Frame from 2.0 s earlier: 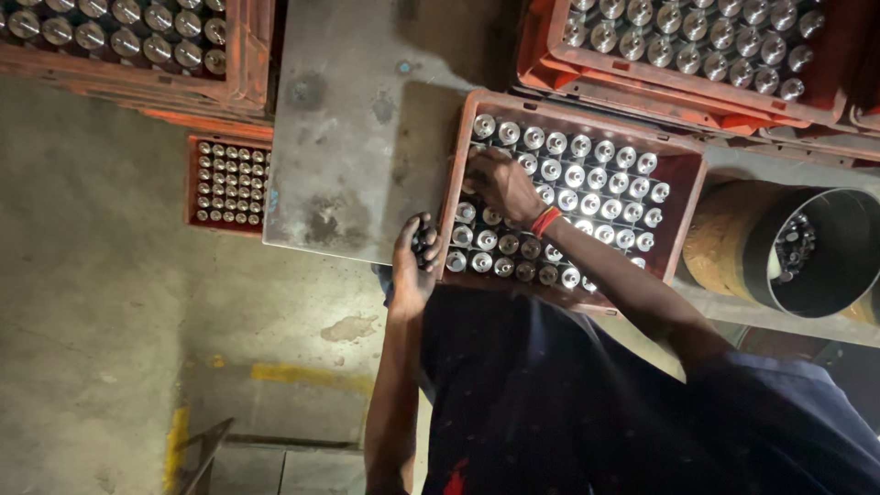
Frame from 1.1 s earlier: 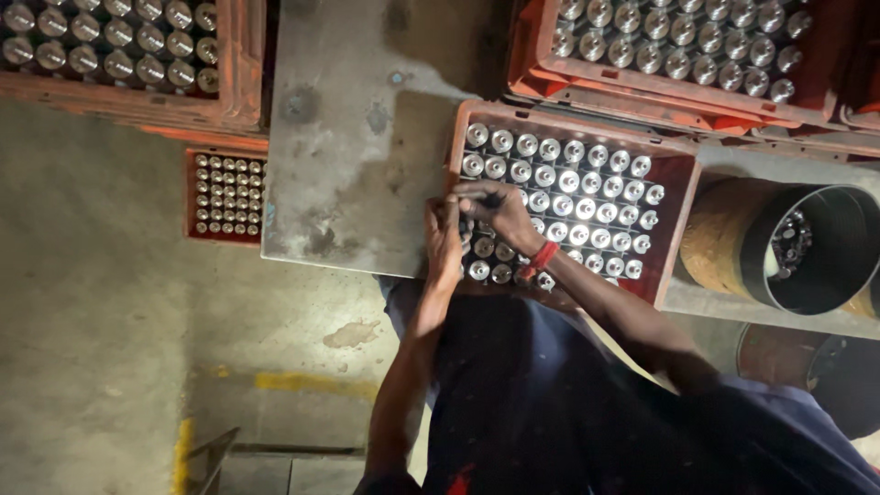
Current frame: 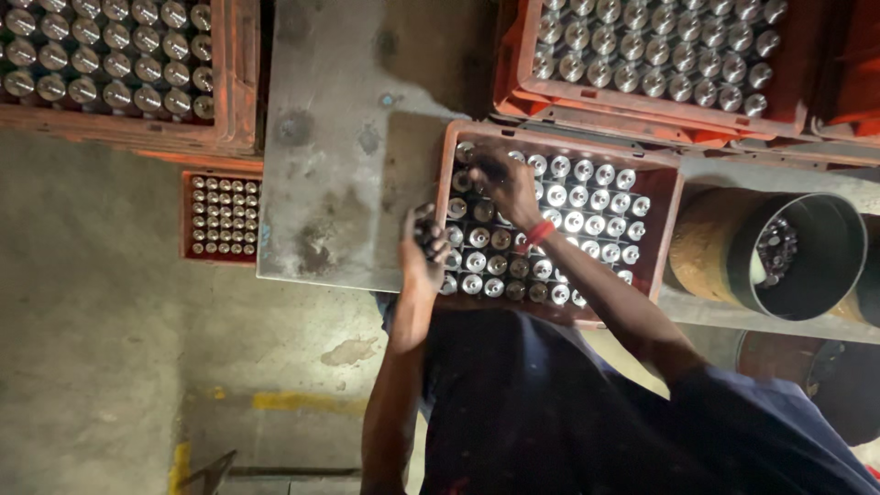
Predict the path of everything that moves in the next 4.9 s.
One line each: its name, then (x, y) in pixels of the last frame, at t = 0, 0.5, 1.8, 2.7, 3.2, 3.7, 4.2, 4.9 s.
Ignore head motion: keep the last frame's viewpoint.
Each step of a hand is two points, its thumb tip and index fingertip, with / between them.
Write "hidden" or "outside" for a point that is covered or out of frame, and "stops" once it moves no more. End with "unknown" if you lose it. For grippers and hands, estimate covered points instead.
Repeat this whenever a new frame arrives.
handful of small dark metal caps: (428, 237) (411, 242) (461, 289) (459, 293) (445, 297) (479, 314) (466, 299) (469, 295)
left hand: (413, 207)/(430, 203) (401, 215)/(410, 227) (440, 264)/(440, 258) (455, 277)/(459, 257) (441, 274)/(452, 277) (487, 288)/(493, 279) (465, 277)/(474, 277) (471, 267)/(474, 272)
right hand: (467, 172)/(469, 154) (514, 160)/(514, 145) (456, 286)/(461, 273) (469, 279)/(465, 270) (480, 296)/(478, 286) (495, 295)/(492, 292) (493, 295)/(497, 285) (507, 305)/(510, 291)

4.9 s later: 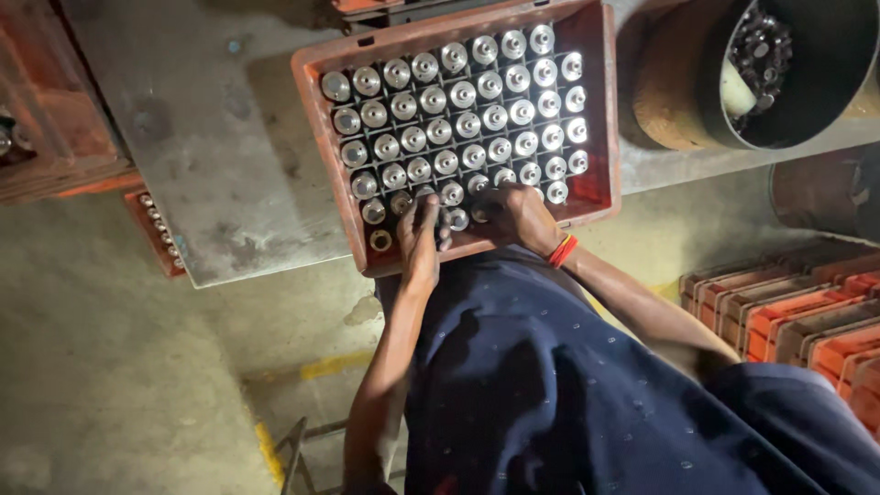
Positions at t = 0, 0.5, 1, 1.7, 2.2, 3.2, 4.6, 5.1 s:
handful of small dark metal caps: (440, 227) (470, 216) (456, 220) (463, 221) (480, 215) (390, 239) (417, 193) (414, 201)
left hand: (432, 198)/(439, 201) (469, 196)/(473, 183) (446, 192)/(464, 189) (456, 189)/(470, 192) (476, 187)/(489, 187) (369, 216)/(378, 213) (405, 170)/(408, 161) (389, 175)/(403, 170)
right hand: (482, 225)/(480, 209) (482, 197)/(478, 191) (500, 203)/(500, 194) (517, 205)/(519, 196) (545, 202)/(546, 188) (423, 199)/(415, 192) (422, 171)/(415, 159) (416, 123)/(414, 117)

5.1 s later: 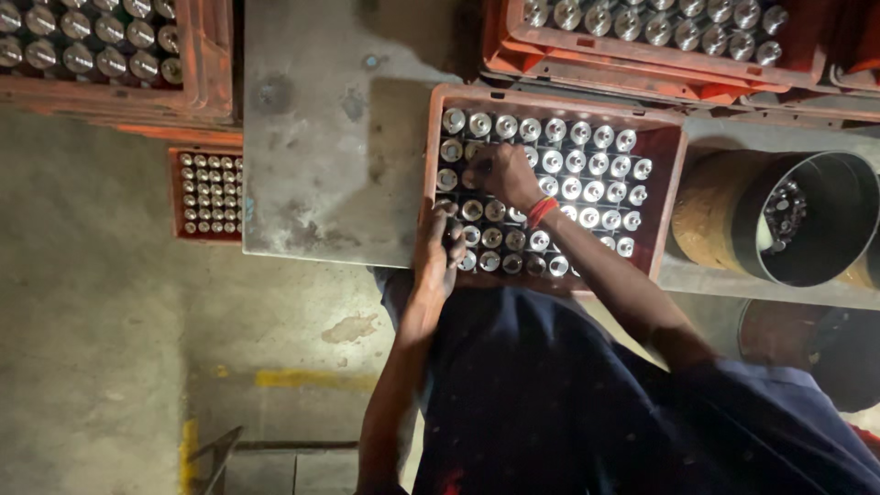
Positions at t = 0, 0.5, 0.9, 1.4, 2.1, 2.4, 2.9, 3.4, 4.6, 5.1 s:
handful of small dark metal caps: (452, 238) (460, 219) (446, 221) (438, 229) hidden hidden hidden hidden (459, 251) (411, 229)
left hand: (439, 208)/(451, 208) (453, 202)/(454, 188) (436, 200)/(449, 192) (434, 203)/(441, 202) (396, 172)/(383, 166) (361, 167)/(352, 176) (348, 168)/(331, 173) (374, 169)/(369, 174) (448, 224)/(480, 214) (393, 200)/(406, 199)
right hand: (472, 172)/(471, 167) (479, 156)/(479, 150) (470, 149)/(468, 138) (472, 126)/(469, 118) (825, 194)/(815, 194) outside (836, 201)/(839, 208) outside (459, 243)/(466, 238) (457, 222)/(449, 209)

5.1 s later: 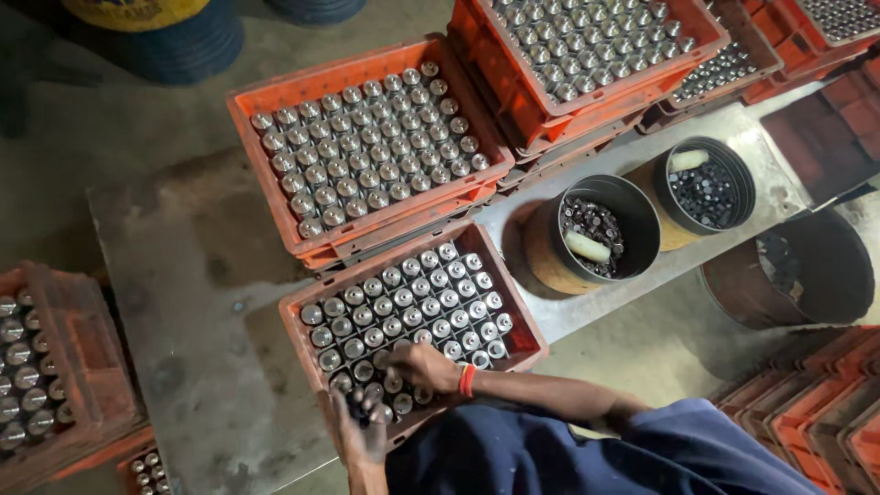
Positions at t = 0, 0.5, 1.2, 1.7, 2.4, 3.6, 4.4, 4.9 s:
handful of small dark metal caps: (362, 406) (361, 400) (409, 396) (390, 404) (400, 400) (397, 383) (412, 388) (410, 371)
left hand: (333, 390)/(344, 382) (347, 359)/(361, 357) (384, 383)/(400, 378) (362, 388)/(375, 385) (374, 383)/(389, 376) (376, 371)/(387, 353) (390, 374)/(401, 360) (391, 350)/(396, 341)
right hand: (392, 376)/(380, 369) (394, 395)/(381, 387) (413, 369)/(405, 356) (416, 363)/(400, 350) (410, 330)/(396, 321) (393, 320)/(378, 315) (387, 291)/(372, 292) (404, 354)/(396, 343)

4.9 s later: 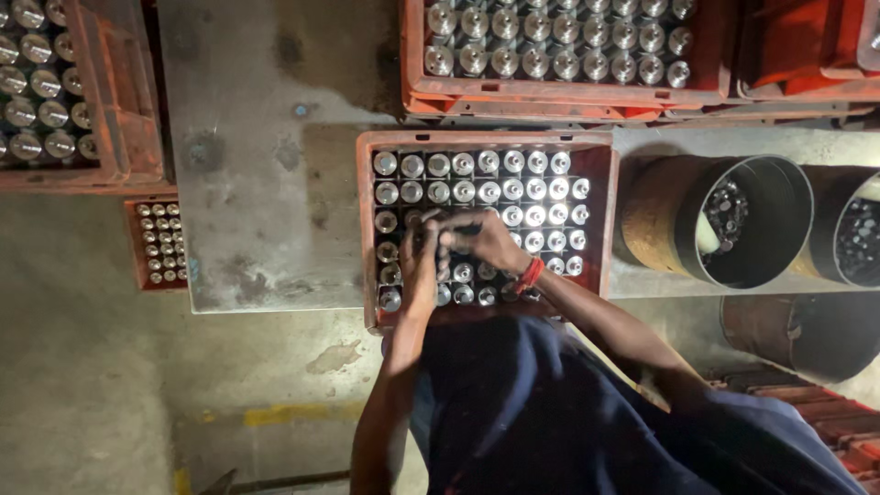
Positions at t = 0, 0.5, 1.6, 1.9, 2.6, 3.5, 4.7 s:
handful of small dark metal caps: (439, 253) (419, 254) (451, 268) (420, 264) (423, 272) (387, 276) (448, 276)
left hand: (429, 226)/(436, 217) (406, 222)/(423, 216) (440, 237)/(442, 220) (407, 238)/(421, 237) (409, 245)/(425, 245) (384, 248)/(390, 245) (454, 258)/(453, 236)
right hand: (442, 236)/(437, 220) (458, 172)/(449, 156) (450, 241)/(439, 243) (461, 236)/(451, 221) (468, 257)/(453, 239) (439, 279)/(428, 261) (486, 292)/(480, 260)

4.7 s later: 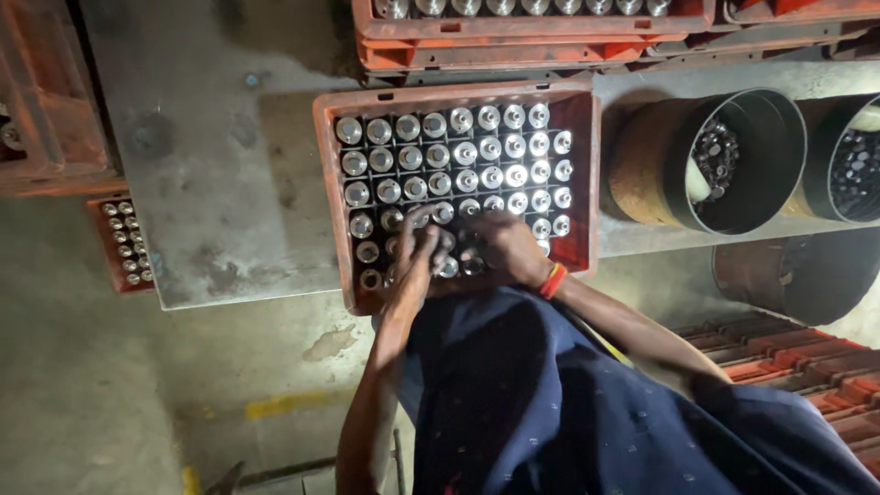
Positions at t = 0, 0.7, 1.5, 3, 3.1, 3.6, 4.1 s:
handful of small dark metal caps: (433, 250) (424, 249) (417, 241) (398, 248) (377, 259) (379, 264) (435, 286)
left hand: (438, 230)/(436, 208) (414, 222)/(426, 223) (411, 211)/(420, 204) (392, 225)/(393, 223) (369, 228)/(378, 231) (370, 234)/(379, 232) (422, 261)/(426, 253)
right hand: (475, 263)/(465, 231) (476, 228)/(461, 214) (481, 194)/(464, 172) (484, 159)/(489, 145) (559, 161)/(558, 151) (812, 123)/(810, 130) (769, 113)/(771, 110)

